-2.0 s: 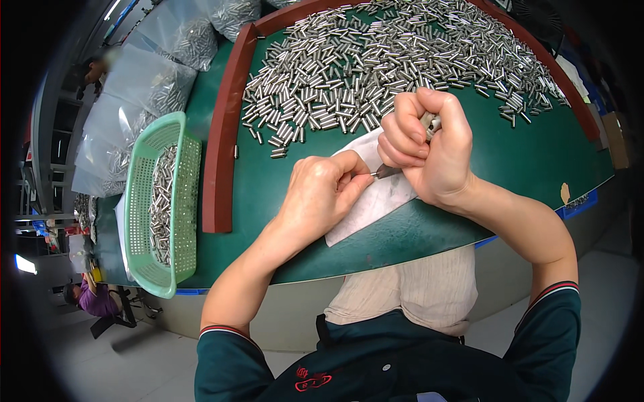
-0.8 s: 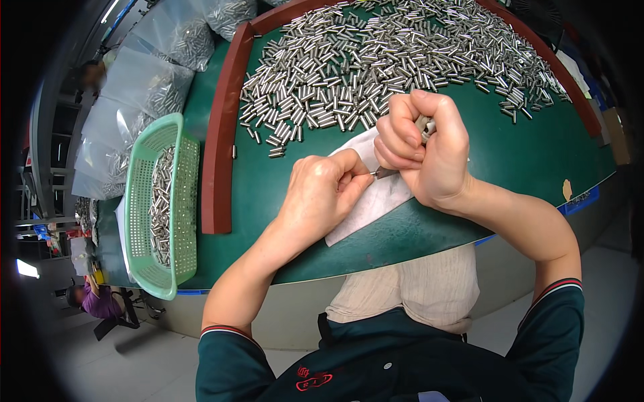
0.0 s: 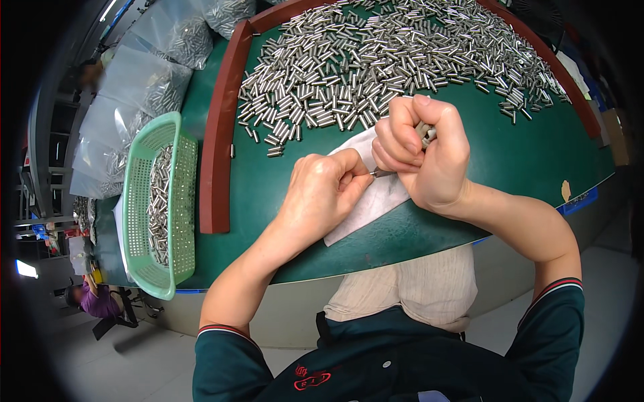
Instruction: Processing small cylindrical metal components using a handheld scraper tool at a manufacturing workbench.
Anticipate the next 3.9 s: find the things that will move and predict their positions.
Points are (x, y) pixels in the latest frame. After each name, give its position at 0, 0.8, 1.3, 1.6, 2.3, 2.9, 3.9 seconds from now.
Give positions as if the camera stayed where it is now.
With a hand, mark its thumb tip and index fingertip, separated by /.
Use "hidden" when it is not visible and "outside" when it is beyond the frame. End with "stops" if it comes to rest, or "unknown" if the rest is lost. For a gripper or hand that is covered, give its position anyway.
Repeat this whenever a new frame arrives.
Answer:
small bunch of metal pins: (368, 175) (344, 140) hidden hidden hidden hidden hidden
left hand: (361, 178)/(352, 179) (336, 135)/(350, 134) (258, 109)/(270, 122) (154, 124)/(155, 126) (261, 140)/(258, 135) (276, 155)/(274, 148) (261, 150)/(257, 149)
right hand: (413, 96)/(420, 147) (411, 100)/(419, 142) (412, 93)/(421, 135) (416, 89)/(424, 136) (413, 85)/(425, 131) (413, 92)/(424, 134) (406, 91)/(418, 136)

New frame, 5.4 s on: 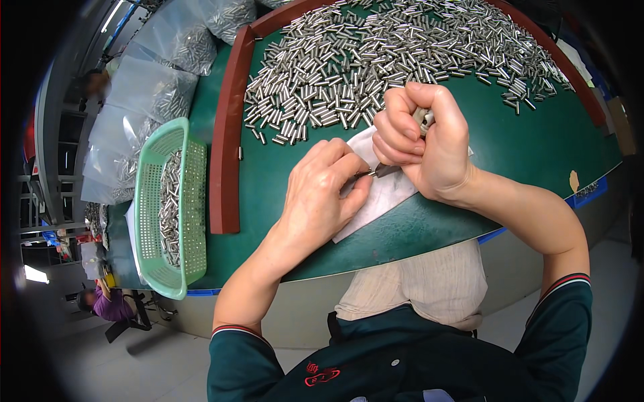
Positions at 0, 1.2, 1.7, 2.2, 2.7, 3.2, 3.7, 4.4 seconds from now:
small bunch of metal pins: (364, 175) (357, 151) (358, 150) (357, 150) hidden hidden hidden hidden
small bunch of metal pins: hidden hidden hidden hidden hidden (278, 142) (294, 136) (336, 127)
left hand: (360, 180)/(357, 175) (348, 146)/(363, 145) (346, 139)/(369, 145) (347, 140)/(371, 146) (268, 135)/(261, 136) (277, 148)/(273, 141) (289, 143)/(284, 137) (333, 136)/(335, 127)

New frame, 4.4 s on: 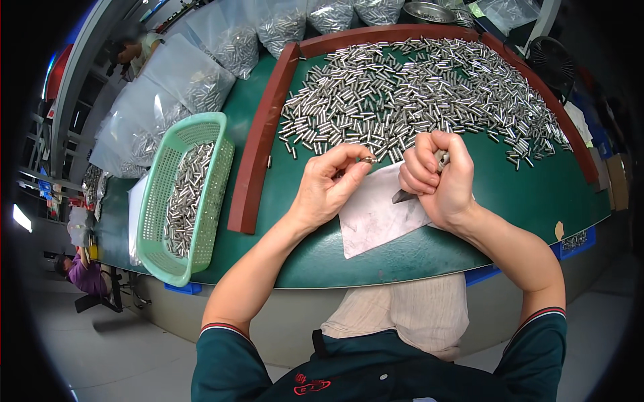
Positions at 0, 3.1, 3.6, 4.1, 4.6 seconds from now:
small bunch of metal pins: (366, 160) (381, 201) stops
left hand: (363, 167)/(366, 159) (380, 206)/(374, 200) stops

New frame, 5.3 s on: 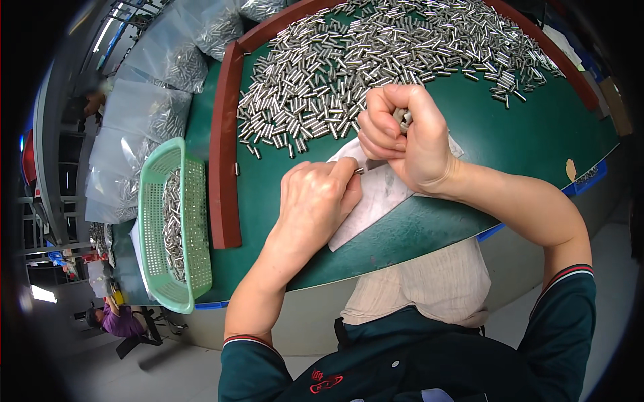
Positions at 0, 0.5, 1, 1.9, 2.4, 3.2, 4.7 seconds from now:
small bunch of metal pins: (358, 171) (320, 141) (338, 148) (356, 175) (354, 177) (353, 178) hidden
left hand: (349, 178)/(345, 178) (317, 143)/(331, 137) (337, 152)/(343, 143) (352, 181)/(349, 174) (351, 181)/(344, 178) (352, 182)/(345, 181) (304, 147)/(289, 151)

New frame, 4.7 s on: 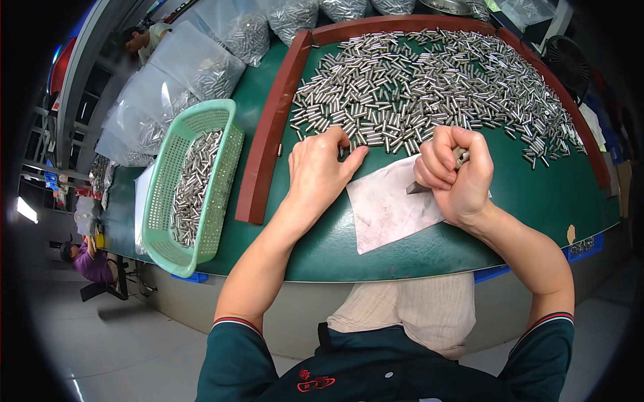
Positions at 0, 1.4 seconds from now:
small bunch of metal pins: (345, 152) (384, 161)
left hand: (354, 150)/(340, 149) (382, 169)/(382, 165)

